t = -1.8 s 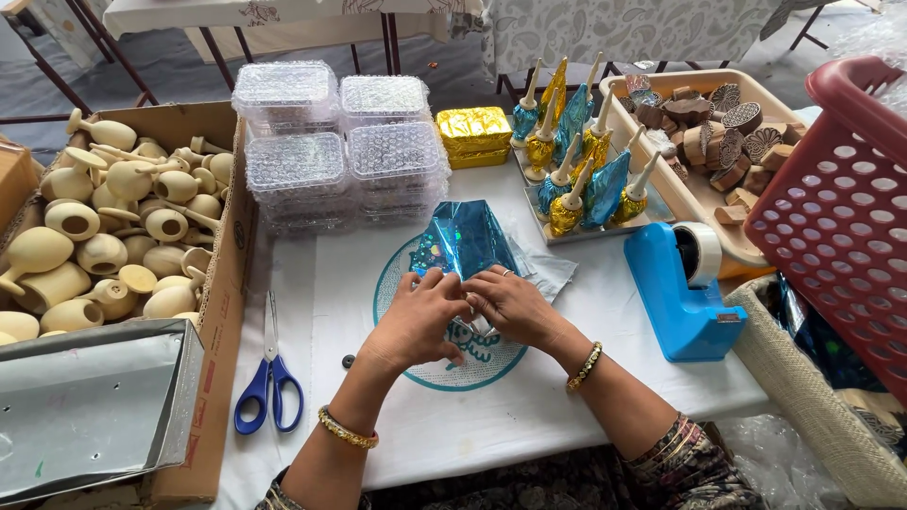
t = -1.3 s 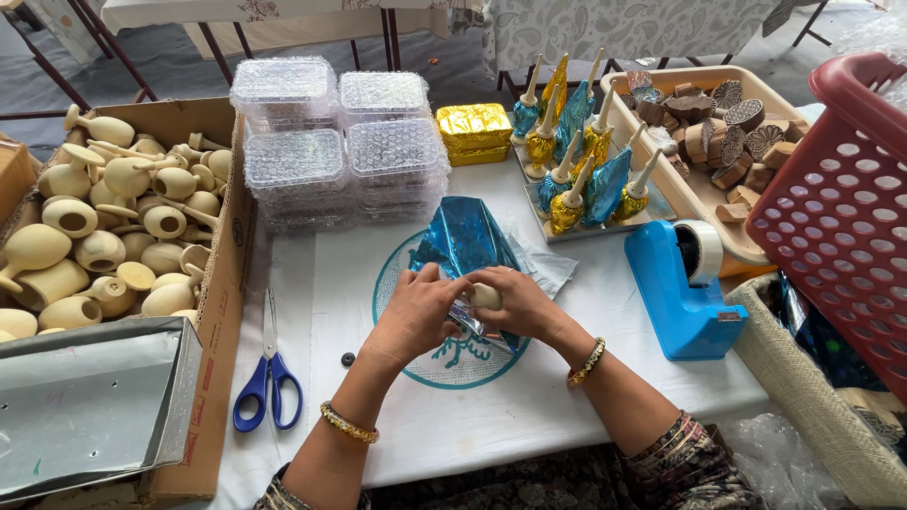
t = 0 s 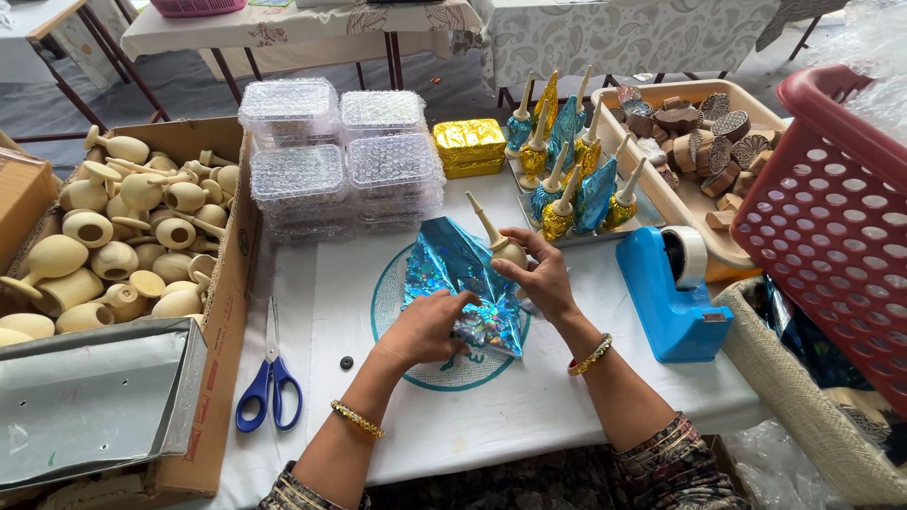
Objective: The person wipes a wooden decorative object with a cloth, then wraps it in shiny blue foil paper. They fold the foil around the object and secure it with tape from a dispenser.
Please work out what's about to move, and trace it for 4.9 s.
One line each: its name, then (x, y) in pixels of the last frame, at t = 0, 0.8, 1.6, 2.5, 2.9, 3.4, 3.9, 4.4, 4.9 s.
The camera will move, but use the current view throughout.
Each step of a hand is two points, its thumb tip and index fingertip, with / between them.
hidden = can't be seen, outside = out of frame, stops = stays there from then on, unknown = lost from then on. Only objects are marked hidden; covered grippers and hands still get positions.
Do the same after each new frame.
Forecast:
wooden ornament with a round base and thin spire: (503, 246) (548, 224) (497, 254) (453, 322) (451, 330) (449, 330) (444, 328) (442, 327) (425, 332)
shiny blue and silver foil sheet: (462, 286) (490, 326) (432, 264) (477, 274) (467, 288) (465, 284) (456, 286) (469, 280) (445, 286)
left hand: (463, 343)/(475, 303) (466, 301)/(471, 299) (410, 283)/(382, 271) (430, 280)/(425, 267) (458, 229)/(459, 228) (454, 217)/(457, 215) (465, 221)/(468, 219) (480, 163)/(483, 155) (802, 362)/(828, 365)
right hand: (495, 265)/(501, 232) (530, 234)/(553, 204) (482, 267)/(495, 237) (448, 341)/(441, 310) (450, 349)/(437, 320) (447, 349)/(437, 318) (444, 348)/(428, 317) (440, 345)/(431, 315) (428, 353)/(415, 322)

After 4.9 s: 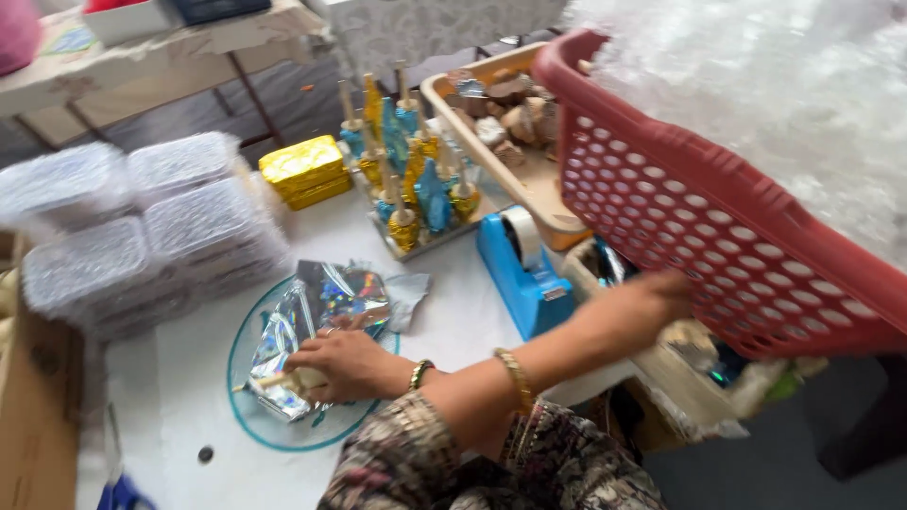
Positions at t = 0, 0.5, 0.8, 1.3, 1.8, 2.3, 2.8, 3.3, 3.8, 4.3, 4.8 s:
wooden ornament with a round base and thin spire: (302, 378) (310, 376) (315, 375) (316, 373) (307, 374) (303, 378) (303, 381) (317, 357) (332, 333) (324, 325) (328, 326)
shiny blue and silver foil sheet: (315, 323) (325, 311) (327, 329) (333, 324) (315, 317) (320, 321) (324, 319) (334, 300) (318, 306) (299, 308) (321, 324)
left hand: (660, 316)/(683, 312) (427, 230)/(429, 230) (334, 262)/(337, 271) (318, 292)/(304, 277) (214, 197)/(216, 206) (642, 296)/(663, 299) (668, 311)/(665, 313) (390, 274)/(398, 259) (281, 402)/(309, 340) (301, 373)/(322, 358) (335, 381)/(347, 375)
right hand: (310, 399)/(288, 371) (318, 388)/(307, 365) (319, 395)/(296, 365) (320, 399)/(299, 364) (315, 398)/(291, 369) (313, 402)/(286, 370) (317, 401)/(290, 372) (331, 363)/(312, 323) (330, 357)/(315, 328) (325, 343)/(305, 319) (330, 347)/(311, 324)

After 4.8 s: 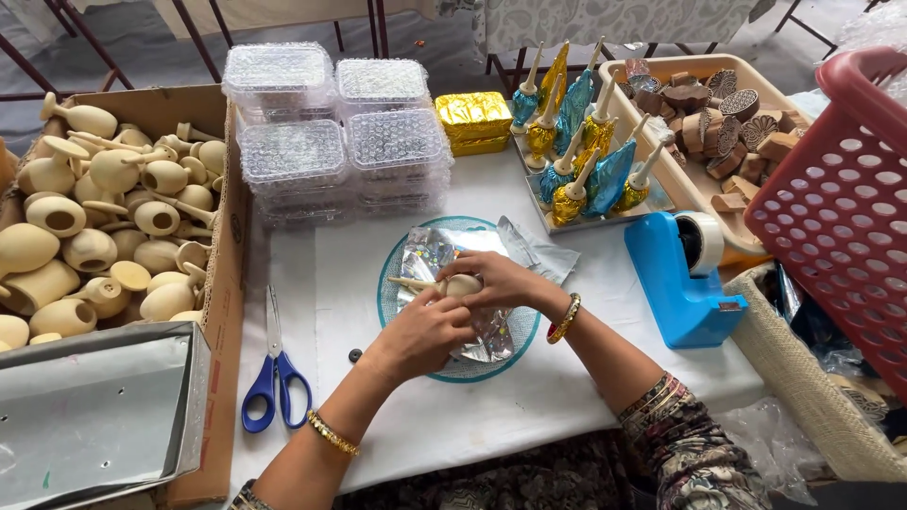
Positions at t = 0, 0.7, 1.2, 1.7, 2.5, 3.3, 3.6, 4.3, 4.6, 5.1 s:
wooden ornament with a round base and thin spire: (458, 286) (474, 302) (478, 308) (480, 308) (480, 303) hidden hidden (488, 326) (485, 326) (479, 320)
shiny blue and silver foil sheet: (453, 283) (460, 270) (463, 267) (463, 273) (473, 275) (479, 285) (480, 287) (477, 294) (474, 297) (462, 299)
left hand: (457, 340)/(472, 337) (457, 316)/(454, 302) (452, 312)/(458, 305) (455, 318)/(479, 298) (463, 311)/(467, 304) (459, 311)/(464, 307) (458, 314)/(462, 308) (459, 328)/(465, 321) stops
right hand: (457, 307)/(441, 280) (471, 326)/(453, 301) (488, 331)/(465, 281) (501, 326)/(508, 317) (506, 313)/(510, 309) (515, 330)/(502, 328) (520, 336)/(505, 332) (505, 309)/(501, 311) (500, 316)/(487, 305) (508, 357)/(501, 324)

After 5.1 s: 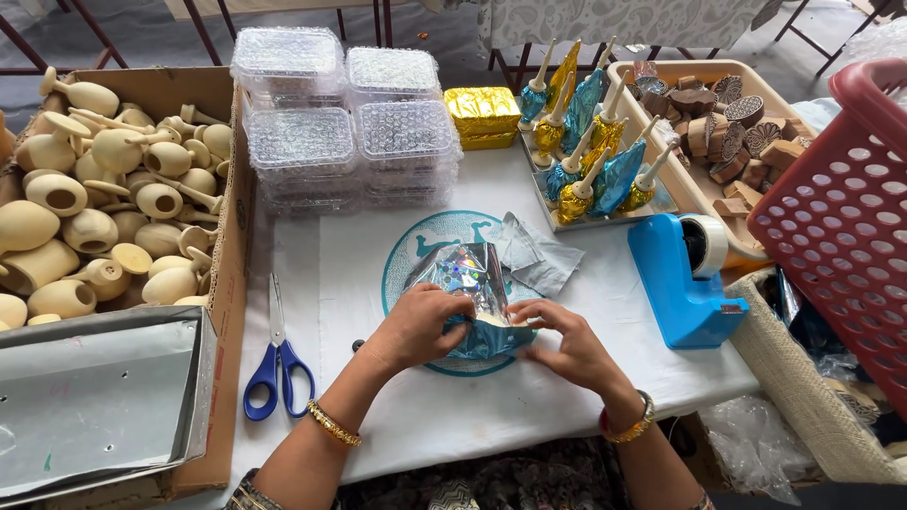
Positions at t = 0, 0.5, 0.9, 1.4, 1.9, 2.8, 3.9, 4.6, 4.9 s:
shiny blue and silver foil sheet: (472, 299) (462, 298) (464, 299) (463, 298) (456, 299) (448, 297) (453, 291) (460, 288) (459, 288)
left hand: (462, 325)/(469, 319) (463, 324)/(471, 315) (463, 352)/(466, 314) (449, 339)/(458, 318) (452, 327)/(454, 308) (430, 306)/(430, 302) (480, 327)/(463, 305) stops
right hand: (517, 358)/(511, 325) (497, 346)/(493, 305) (495, 344)/(490, 316) (490, 348)/(480, 315) (484, 331)/(477, 298) (477, 309)/(483, 303) (481, 271)/(482, 264) (477, 279)/(473, 236) (492, 301)/(470, 238)

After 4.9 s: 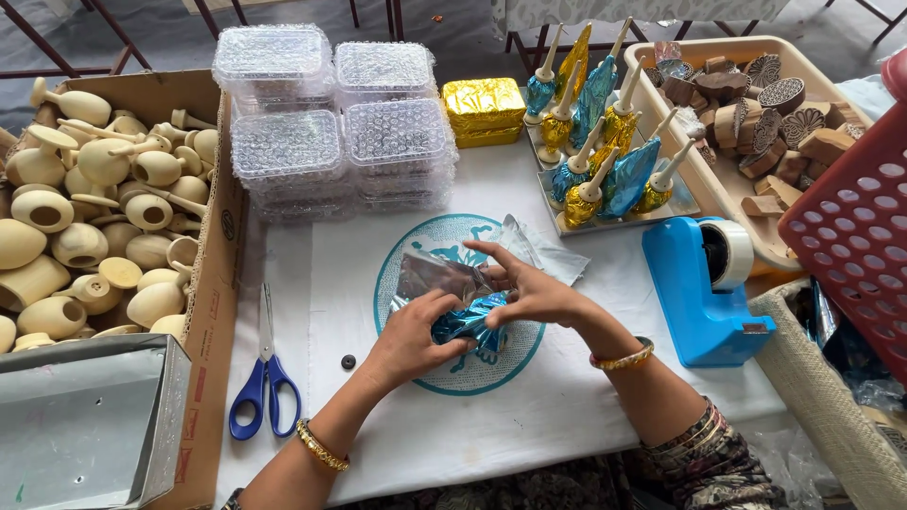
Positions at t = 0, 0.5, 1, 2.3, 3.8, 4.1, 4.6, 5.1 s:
shiny blue and silver foil sheet: (453, 300) (452, 305) (444, 312) (443, 304) (440, 298) (441, 304) (444, 303) (424, 308)
left hand: (473, 346)/(459, 316) (442, 347)/(450, 289) (428, 311)/(434, 284) (459, 349)/(470, 311) (461, 334)/(460, 306) (463, 336)/(464, 308) (463, 337)/(465, 306) (407, 306)/(386, 279)
right hand: (486, 316)/(466, 246) (466, 315)/(467, 265) (465, 351)/(455, 324) (468, 282)/(465, 270) (488, 349)/(477, 331) (501, 336)/(499, 342) (494, 345)/(490, 317) (458, 347)/(454, 326)

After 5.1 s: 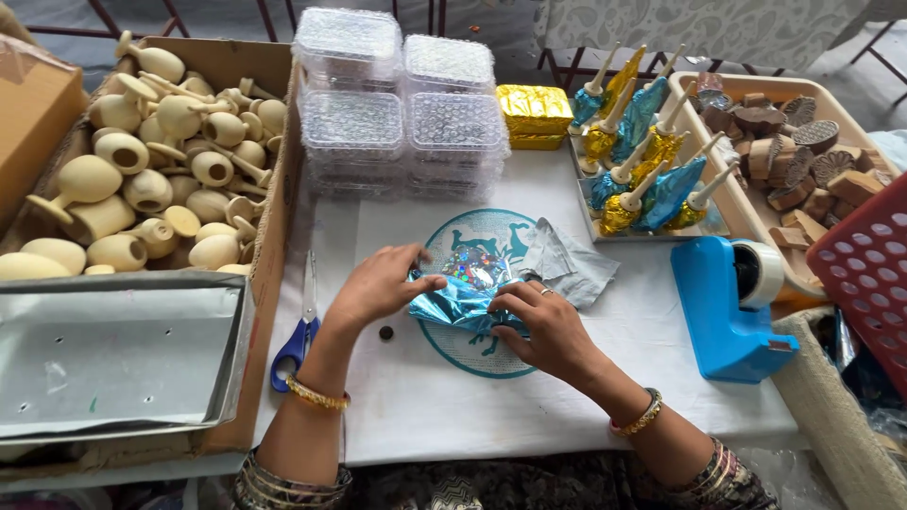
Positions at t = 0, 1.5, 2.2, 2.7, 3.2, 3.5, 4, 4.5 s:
left hand: (450, 289)/(429, 263) (429, 311)/(425, 287) (420, 307)/(423, 289) (421, 295)/(424, 258) (490, 332)/(505, 313) (485, 340)/(505, 313) (489, 338)/(500, 308) (484, 325)/(493, 299)
right hand: (494, 334)/(493, 313) (494, 338)/(485, 303) (495, 332)/(481, 305) (493, 334)/(480, 300) (511, 300)/(505, 268) (498, 280)/(496, 253) (491, 267)/(496, 260) (514, 272)/(511, 261)

